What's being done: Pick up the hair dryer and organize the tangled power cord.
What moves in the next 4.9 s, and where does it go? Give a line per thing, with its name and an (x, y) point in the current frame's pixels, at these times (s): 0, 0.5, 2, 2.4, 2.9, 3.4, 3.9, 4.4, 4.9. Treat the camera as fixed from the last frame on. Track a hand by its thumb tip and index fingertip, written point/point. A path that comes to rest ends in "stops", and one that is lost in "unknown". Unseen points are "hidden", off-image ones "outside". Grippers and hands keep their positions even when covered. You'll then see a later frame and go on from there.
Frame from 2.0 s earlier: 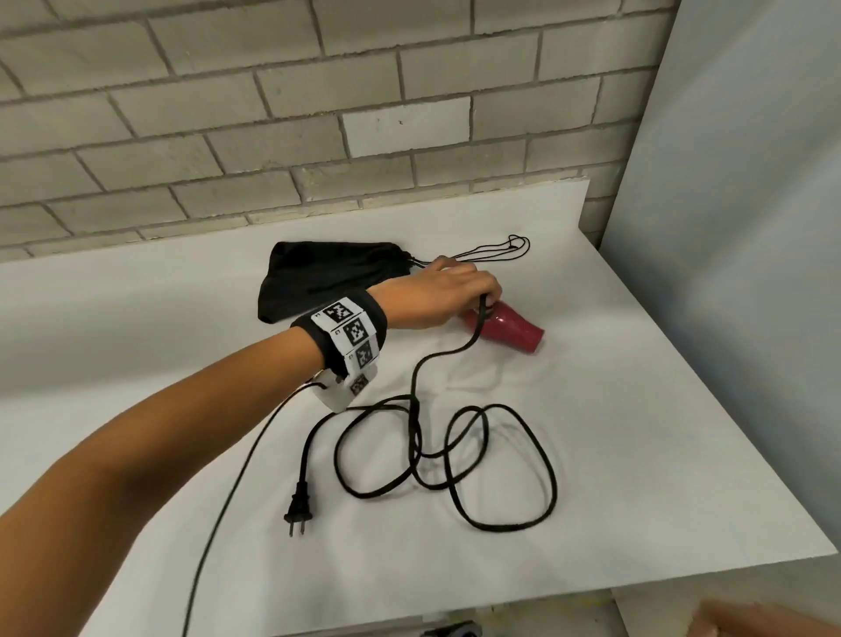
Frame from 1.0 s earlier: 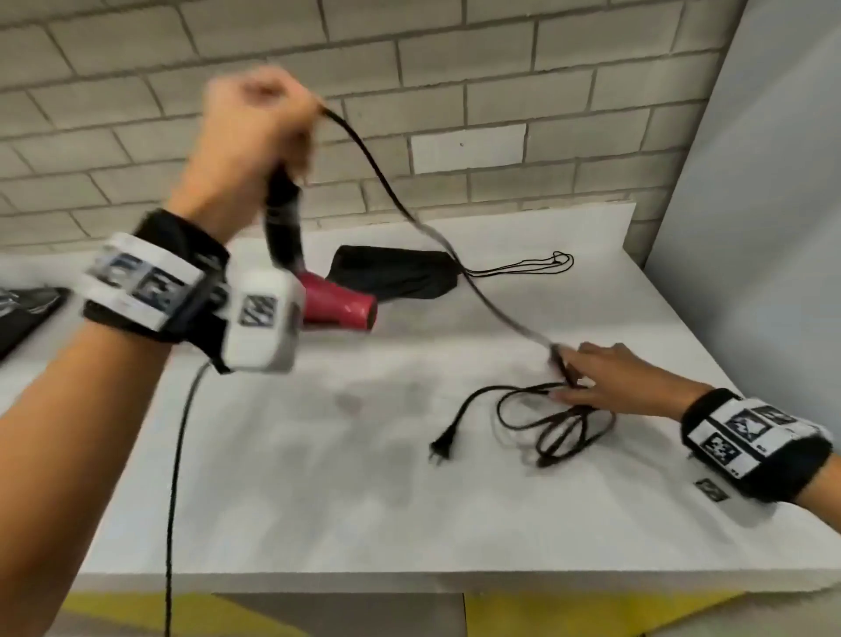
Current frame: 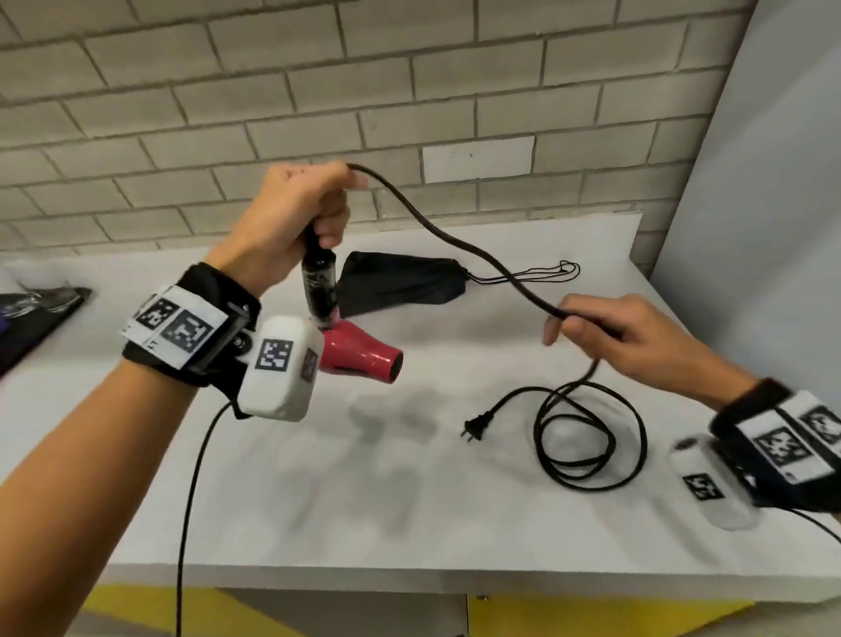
red hair dryer with black cord: (342, 344) (418, 422) (407, 415) (392, 437) (419, 454) (458, 460) (444, 463) (469, 470) (453, 474)
left hand: (366, 184)/(314, 198) (413, 243)/(412, 261) (418, 247)/(422, 278) (403, 245)/(411, 274) (424, 279)/(424, 310) (473, 282)/(468, 315) (447, 282)/(444, 315) (519, 338)/(517, 378) (516, 352)/(497, 399)
right hand: (564, 316)/(543, 337) (585, 392)/(571, 389) (556, 397)/(576, 426) (599, 283)/(614, 328) (672, 204)/(652, 209) (558, 342)/(529, 289) (602, 423)/(582, 415) (536, 407)/(507, 430) (553, 352)/(590, 330)

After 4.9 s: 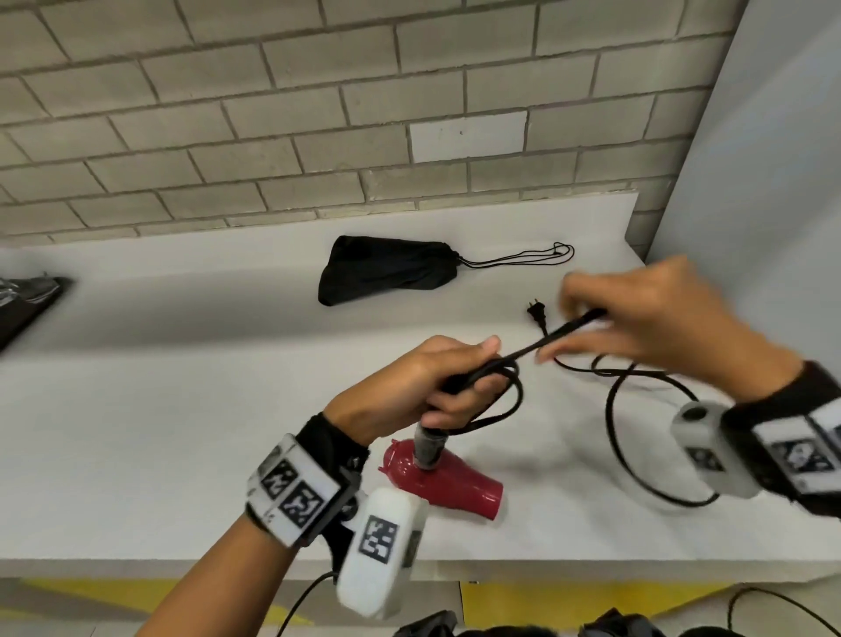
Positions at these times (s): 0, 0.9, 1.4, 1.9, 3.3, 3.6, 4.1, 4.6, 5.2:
red hair dryer with black cord: (435, 472) (349, 478) (423, 472) (432, 468) (487, 506) (494, 513) (493, 507) (457, 454) (433, 435)
left hand: (502, 343)/(482, 393) (358, 330)/(358, 367) (440, 309)/(428, 352) (440, 315)/(462, 334) (497, 349)/(488, 377) (499, 338)/(490, 371) (495, 318)/(500, 352) (453, 286)/(438, 323) (409, 256)/(400, 296)
right hand: (540, 343)/(581, 318) (676, 297)/(655, 266) (526, 381)/(500, 332) (535, 452)/(524, 414) (514, 331)/(495, 363) (533, 288)/(521, 354) (519, 282)/(508, 333) (557, 336)/(561, 324) (641, 420)/(632, 353)

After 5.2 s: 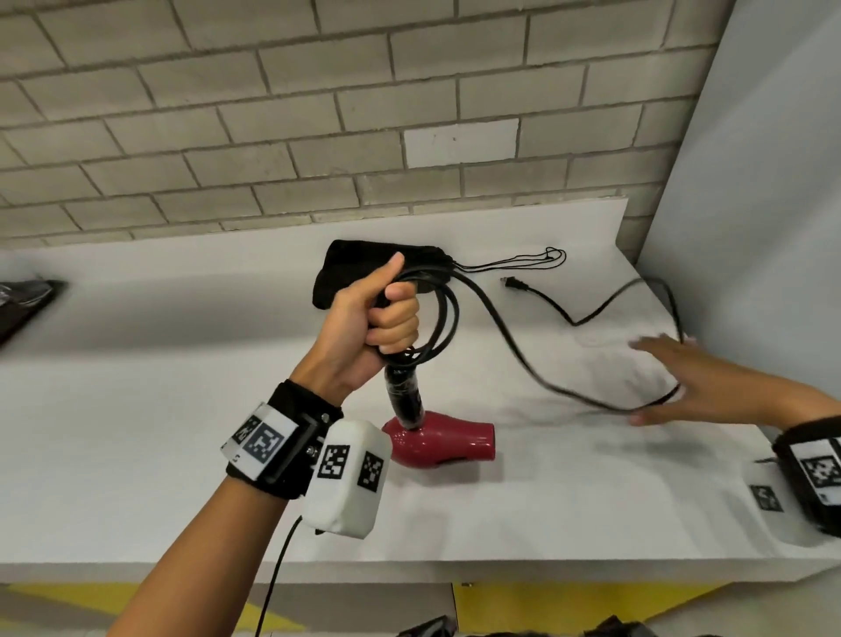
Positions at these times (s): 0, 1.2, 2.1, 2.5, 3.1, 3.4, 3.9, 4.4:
red hair dryer with black cord: (422, 435) (472, 468) (467, 472) (499, 496) (475, 467) (483, 474) (467, 456) (467, 452)
left hand: (399, 258)/(390, 298) (487, 316)/(491, 340) (459, 303)/(463, 348) (461, 305)/(460, 344) (463, 295)/(463, 333) (473, 297)/(474, 326) (439, 285)/(441, 315) (442, 294)/(449, 313)
right hand: (629, 420)/(621, 355) (488, 377)/(470, 394) (497, 364)/(468, 346) (501, 315)/(480, 353) (503, 294)/(507, 336) (501, 282)/(530, 335) (537, 355)/(542, 358) (513, 436)/(502, 420)

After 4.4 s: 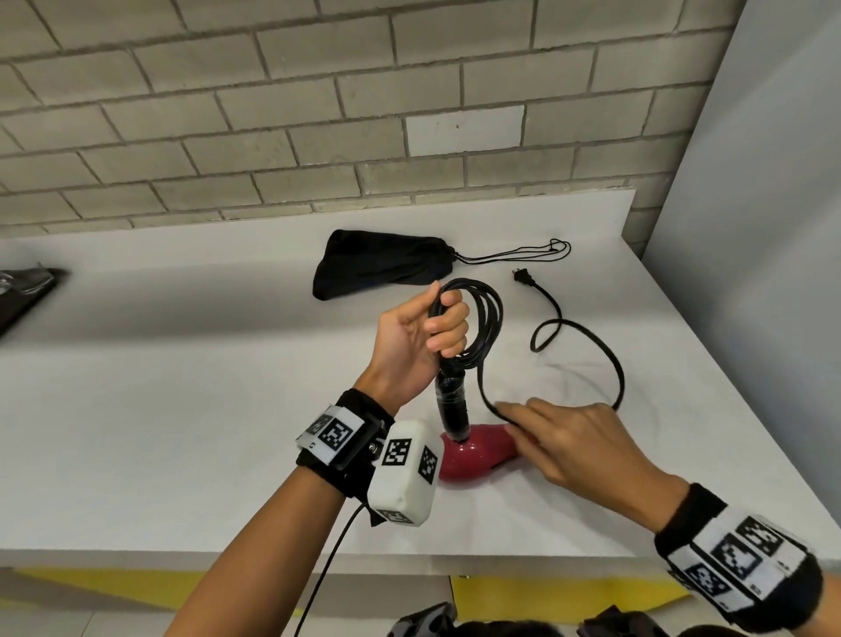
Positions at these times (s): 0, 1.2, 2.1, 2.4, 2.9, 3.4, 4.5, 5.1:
red hair dryer with black cord: (465, 448) (452, 467) (436, 451) (432, 447) (437, 442) (442, 446) (421, 446) (436, 452)
left hand: (442, 287)/(449, 306) (469, 294)/(464, 343) (420, 283)/(419, 330) (405, 280)/(409, 328) (430, 295)/(438, 315) (451, 295)/(464, 323) (396, 297)/(402, 329) (430, 299)/(437, 335)
right hand: (512, 431)/(502, 415) (548, 292)/(553, 296) (552, 362)/(567, 290) (604, 346)/(586, 331) (556, 467)/(537, 426) (473, 352)/(454, 379) (601, 335)/(632, 337) (586, 411)/(579, 355)

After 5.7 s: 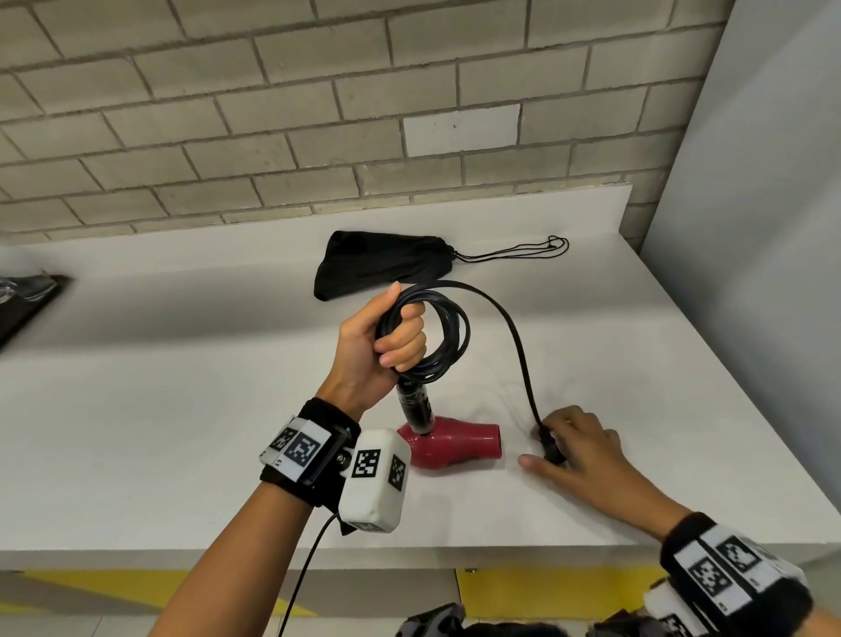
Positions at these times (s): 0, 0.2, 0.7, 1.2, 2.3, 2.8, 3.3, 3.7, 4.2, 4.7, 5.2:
left hand: (400, 285)/(411, 318) (391, 283)/(403, 315) (397, 271)/(431, 308) (367, 258)/(443, 331) (490, 350)/(465, 367) (482, 346)/(442, 367) (505, 348)/(468, 378) (500, 332)/(454, 361) (487, 326)/(464, 342) (479, 323)/(443, 350) (480, 311)/(460, 343)
right hand: (526, 457)/(531, 434) (574, 433)/(570, 399) (515, 515)/(520, 518) (415, 381)/(404, 369) (472, 327)/(457, 333) (467, 327)/(452, 346) (485, 312)/(487, 340) (509, 384)/(471, 345) (487, 376)/(457, 332) (480, 365)/(472, 333) (486, 349)/(474, 343)

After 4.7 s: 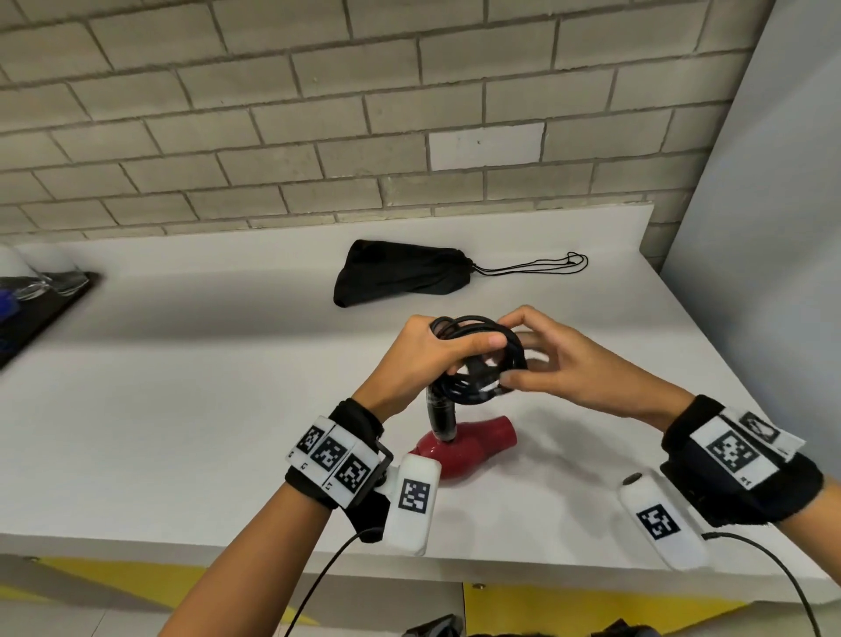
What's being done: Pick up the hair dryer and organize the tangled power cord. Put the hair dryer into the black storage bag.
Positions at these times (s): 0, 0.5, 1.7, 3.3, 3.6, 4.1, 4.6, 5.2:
red hair dryer with black cord: (453, 444) (456, 445) (459, 450) (470, 455) (526, 390) (537, 362) (548, 334) (548, 334)
left hand: (502, 335)/(464, 360) (503, 323)/(481, 354) (500, 328)/(489, 359) (526, 351)/(514, 318) (495, 454)/(503, 440) unknown
right hand: (501, 377)/(494, 345) (507, 361)/(496, 354) (506, 355)/(485, 336) (493, 409)/(482, 368) (548, 409)/(531, 368) unknown

